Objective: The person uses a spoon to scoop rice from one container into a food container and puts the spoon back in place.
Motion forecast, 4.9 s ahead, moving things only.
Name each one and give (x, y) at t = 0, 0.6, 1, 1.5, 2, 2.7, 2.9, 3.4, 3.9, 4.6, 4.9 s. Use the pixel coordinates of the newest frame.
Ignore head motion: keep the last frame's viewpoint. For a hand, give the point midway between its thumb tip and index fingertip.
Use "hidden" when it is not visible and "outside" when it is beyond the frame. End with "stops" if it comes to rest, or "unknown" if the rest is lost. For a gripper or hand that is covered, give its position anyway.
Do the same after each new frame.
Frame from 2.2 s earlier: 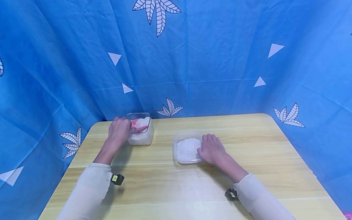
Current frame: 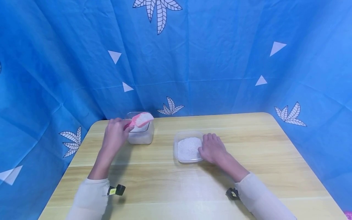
pink plastic scoop: (141, 121) (153, 124) (160, 129) (166, 135) (168, 138) (169, 139) (169, 140) (170, 144) (174, 145) (178, 143) (176, 140)
left hand: (129, 124) (141, 128) (149, 132) (155, 137) (158, 139) (158, 140) (159, 141) (158, 144) (163, 146) (166, 142) (164, 140)

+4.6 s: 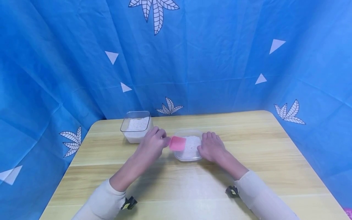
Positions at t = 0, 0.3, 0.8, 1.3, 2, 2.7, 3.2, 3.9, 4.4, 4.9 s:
pink plastic scoop: (177, 144) (175, 141) (169, 133) (161, 127) (149, 122) (136, 122) (133, 125) (135, 126) (137, 126) (141, 126)
left hand: (164, 142) (163, 141) (156, 135) (148, 130) (136, 127) (125, 127) (122, 129) (124, 129) (128, 128) (133, 125)

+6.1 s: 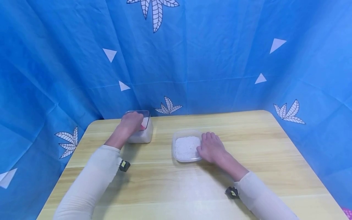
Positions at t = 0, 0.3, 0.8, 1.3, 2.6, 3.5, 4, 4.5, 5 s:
pink plastic scoop: (142, 127) (142, 127) (140, 126) (139, 125) (138, 125) (137, 122) stops
left hand: (139, 126) (139, 126) (135, 126) (133, 126) (133, 127) (128, 124) (126, 124) stops

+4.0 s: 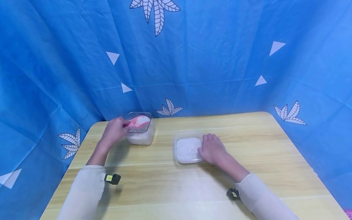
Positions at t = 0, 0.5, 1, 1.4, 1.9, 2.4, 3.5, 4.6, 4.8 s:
pink plastic scoop: (138, 122) (137, 122) (137, 121) (139, 122) (148, 124) (158, 127) (171, 137) (181, 141) (182, 143)
left hand: (128, 125) (126, 126) (125, 125) (129, 127) (137, 130) (146, 132) (160, 140) (171, 143) (172, 144)

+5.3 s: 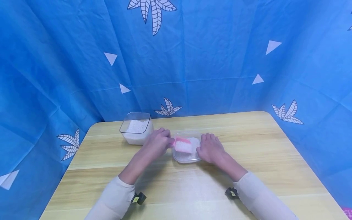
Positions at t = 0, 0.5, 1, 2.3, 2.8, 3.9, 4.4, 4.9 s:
pink plastic scoop: (182, 145) (181, 146) (178, 141) (166, 127) (153, 122) (137, 120) (134, 122) (132, 125)
left hand: (172, 145) (170, 145) (167, 139) (155, 127) (143, 125) (126, 122) (121, 125) (120, 127)

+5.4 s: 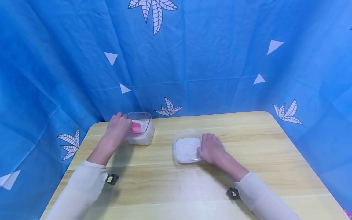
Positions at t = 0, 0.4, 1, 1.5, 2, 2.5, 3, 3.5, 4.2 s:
left hand: (125, 128) (127, 129) (132, 127) (134, 127) (135, 126) (136, 126) (133, 128) (132, 128) (129, 127)

